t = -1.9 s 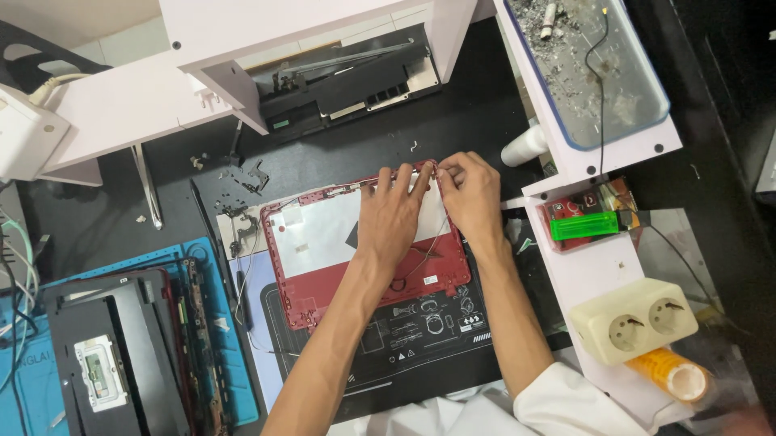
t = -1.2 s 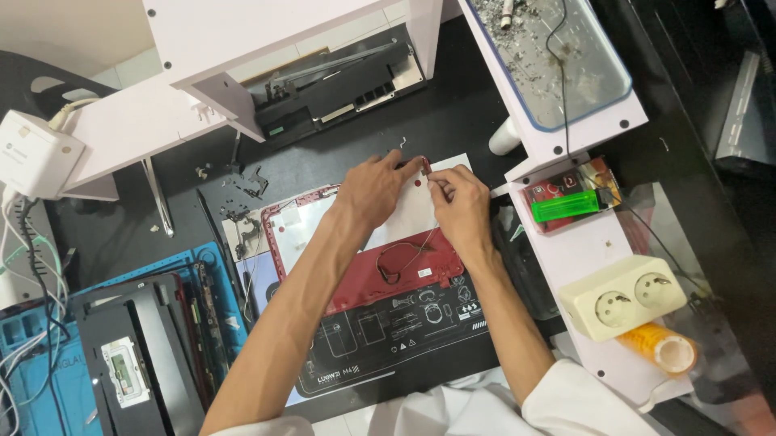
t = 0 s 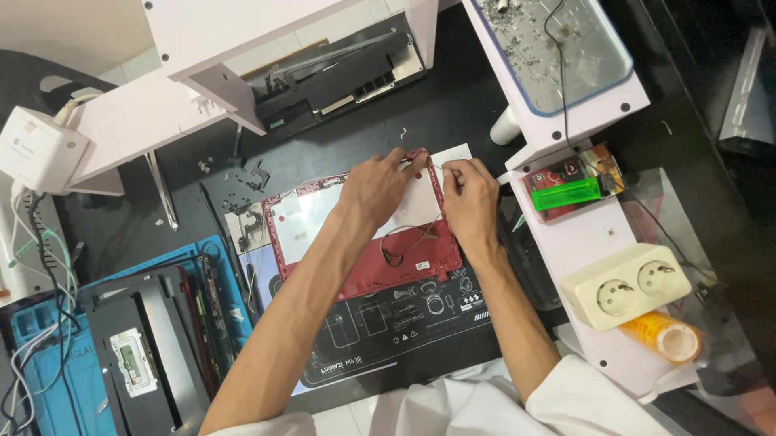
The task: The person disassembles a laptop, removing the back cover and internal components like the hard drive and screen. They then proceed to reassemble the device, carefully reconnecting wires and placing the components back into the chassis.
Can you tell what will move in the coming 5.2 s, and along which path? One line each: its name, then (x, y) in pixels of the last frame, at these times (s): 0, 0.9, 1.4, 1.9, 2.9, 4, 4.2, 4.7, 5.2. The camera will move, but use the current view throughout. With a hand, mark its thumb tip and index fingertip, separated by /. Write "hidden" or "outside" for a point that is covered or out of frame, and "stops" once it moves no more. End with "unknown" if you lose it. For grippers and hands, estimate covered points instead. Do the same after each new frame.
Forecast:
left hand: (395, 180)/(423, 155) (410, 175)/(420, 151) (404, 178)/(427, 154) (390, 185)/(419, 160) (394, 195)/(425, 164) (397, 195)/(426, 165) (400, 191)/(426, 166) stops
right hand: (447, 171)/(446, 168) (451, 160)/(451, 157) (444, 176)/(444, 173) (434, 190)/(434, 181) (440, 187)/(439, 181) (442, 186)/(440, 180) (441, 187)/(439, 181) (435, 196)/(433, 182) (430, 201)/(430, 184)

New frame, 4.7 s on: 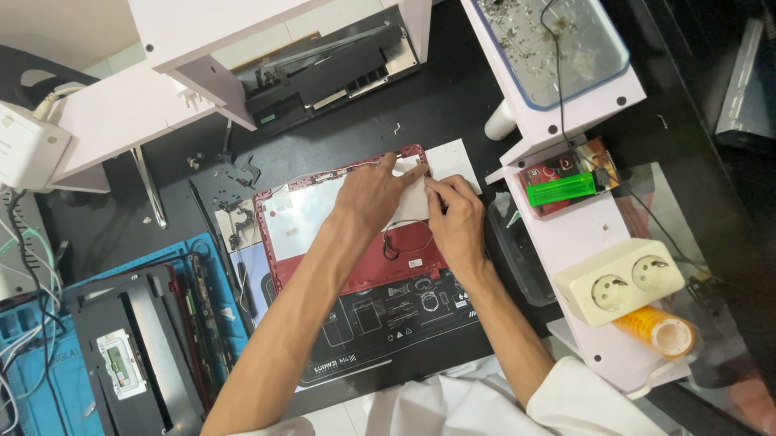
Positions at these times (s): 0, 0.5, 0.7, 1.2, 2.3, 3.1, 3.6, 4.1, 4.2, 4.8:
left hand: (391, 187)/(424, 165) (395, 184)/(423, 165) (398, 187)/(423, 168) (398, 186)/(421, 164) (390, 194)/(422, 172) (389, 202)/(429, 177) (391, 202)/(431, 179) (391, 203)/(434, 183) (392, 204)/(434, 185) (393, 209)/(434, 186)
right hand: (430, 191)/(427, 177) (425, 197)/(425, 179) (418, 200)/(416, 182) (414, 201)/(410, 189) (426, 209)/(425, 200) (444, 207)/(441, 198) (448, 203)/(444, 195) (437, 211)/(435, 199) (436, 213)/(433, 200) (432, 224)/(429, 209)

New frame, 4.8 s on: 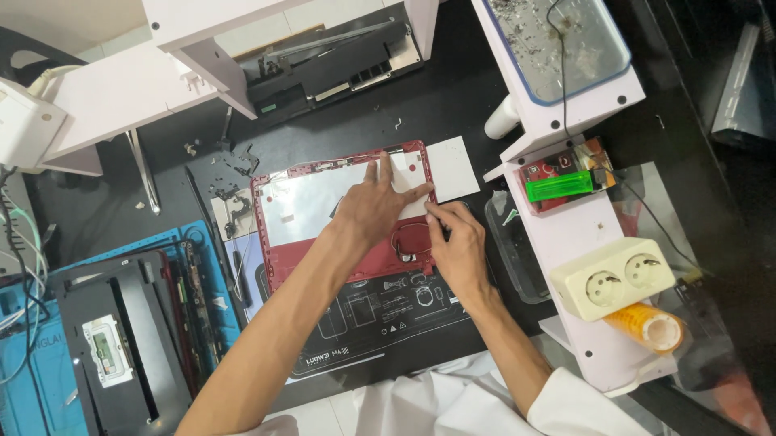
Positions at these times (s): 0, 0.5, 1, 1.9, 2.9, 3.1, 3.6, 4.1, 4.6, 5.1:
thin antenna cable: (421, 222) (423, 225) (430, 228) (436, 228) (433, 230) (431, 230) (431, 232) (433, 233) (435, 237) (441, 239)
left hand: (391, 203)/(433, 181) (388, 203)/(432, 181) (379, 215)/(433, 182) (378, 208)/(431, 194) (381, 223)/(429, 198) (395, 236)/(422, 202) (402, 226)/(427, 209) (391, 226)/(426, 200) (398, 233)/(434, 215) (399, 234)/(433, 214)
right hand: (430, 218)/(427, 203) (433, 221)/(427, 203) (443, 225)/(434, 209) (444, 217)/(444, 209) (442, 227)/(440, 215) (440, 228)/(438, 215) (440, 229)/(438, 219) (444, 236)/(442, 224) (443, 243)/(441, 233) (449, 248)/(448, 237)

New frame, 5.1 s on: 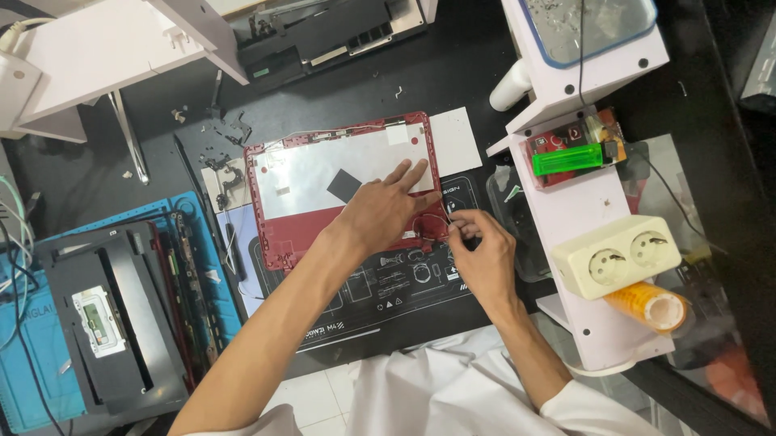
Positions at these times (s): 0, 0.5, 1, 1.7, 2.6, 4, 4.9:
thin antenna cable: (445, 218) (445, 222) (448, 234) (448, 236) (446, 256) (447, 237) (446, 236)
left hand: (402, 212)/(438, 191) (403, 218)/(442, 198) (406, 228)/(445, 209) (406, 233)/(445, 211) (404, 232)/(446, 212) (408, 244)/(445, 213) (415, 242)/(448, 217)
right hand: (453, 228)/(452, 216) (452, 231)/(450, 217) (449, 241)/(453, 229) (459, 247)/(452, 241) (445, 312)/(444, 298) (448, 235)/(454, 223) (452, 231)/(453, 218)

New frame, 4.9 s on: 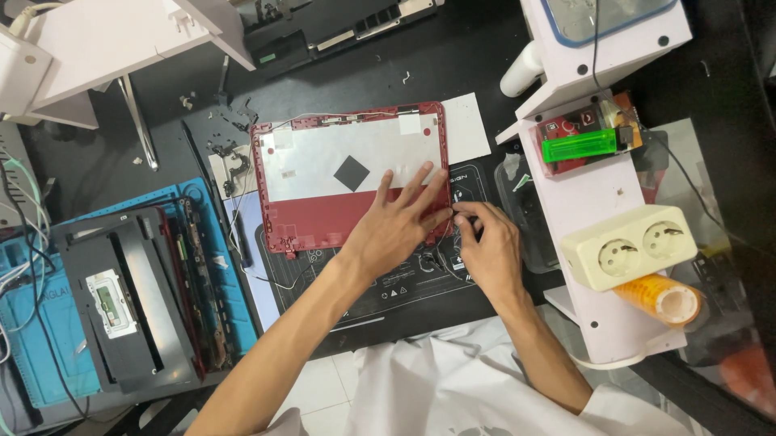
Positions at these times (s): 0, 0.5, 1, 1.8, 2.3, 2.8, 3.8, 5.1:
left hand: (419, 230)/(453, 205) (428, 241)/(448, 209) (428, 259)/(444, 220) (438, 262)/(440, 238) (440, 261)/(442, 233) (450, 256)/(451, 226) (450, 258)/(447, 218) (444, 249)/(443, 225)
right hand: (457, 219)/(458, 206) (454, 197)/(457, 193) (454, 207)/(455, 194) stops

